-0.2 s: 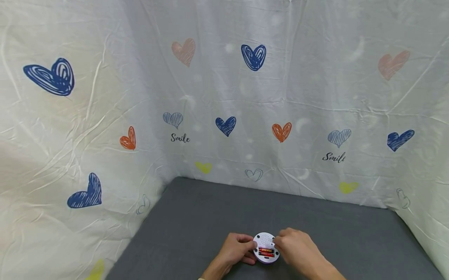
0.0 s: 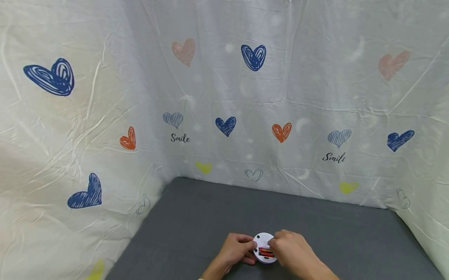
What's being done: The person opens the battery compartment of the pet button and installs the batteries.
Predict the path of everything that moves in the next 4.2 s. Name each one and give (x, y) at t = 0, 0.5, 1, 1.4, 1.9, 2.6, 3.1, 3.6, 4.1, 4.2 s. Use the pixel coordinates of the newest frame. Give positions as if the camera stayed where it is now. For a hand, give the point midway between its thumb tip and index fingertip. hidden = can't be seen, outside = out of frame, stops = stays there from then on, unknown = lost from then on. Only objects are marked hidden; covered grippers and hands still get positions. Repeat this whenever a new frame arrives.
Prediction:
right hand: (258, 245) (253, 251) (253, 254) (251, 247) (252, 244) (252, 241) (254, 240) (255, 241) (260, 239) (261, 241)

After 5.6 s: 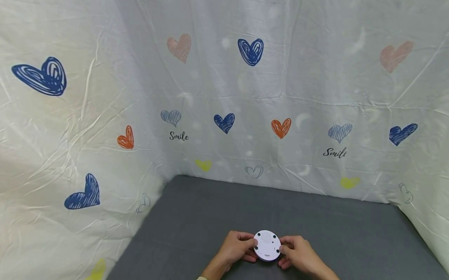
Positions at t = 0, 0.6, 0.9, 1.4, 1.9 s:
round pink and white pet button: (267, 246) (267, 246) (267, 244) (271, 232) (271, 232)
small white battery cover: (267, 251) (267, 252) (267, 251) (271, 240) hidden
left hand: (244, 238) (244, 237) (244, 236) (247, 227) (247, 228)
right hand: (263, 243) (263, 244) (264, 240) (268, 231) (269, 234)

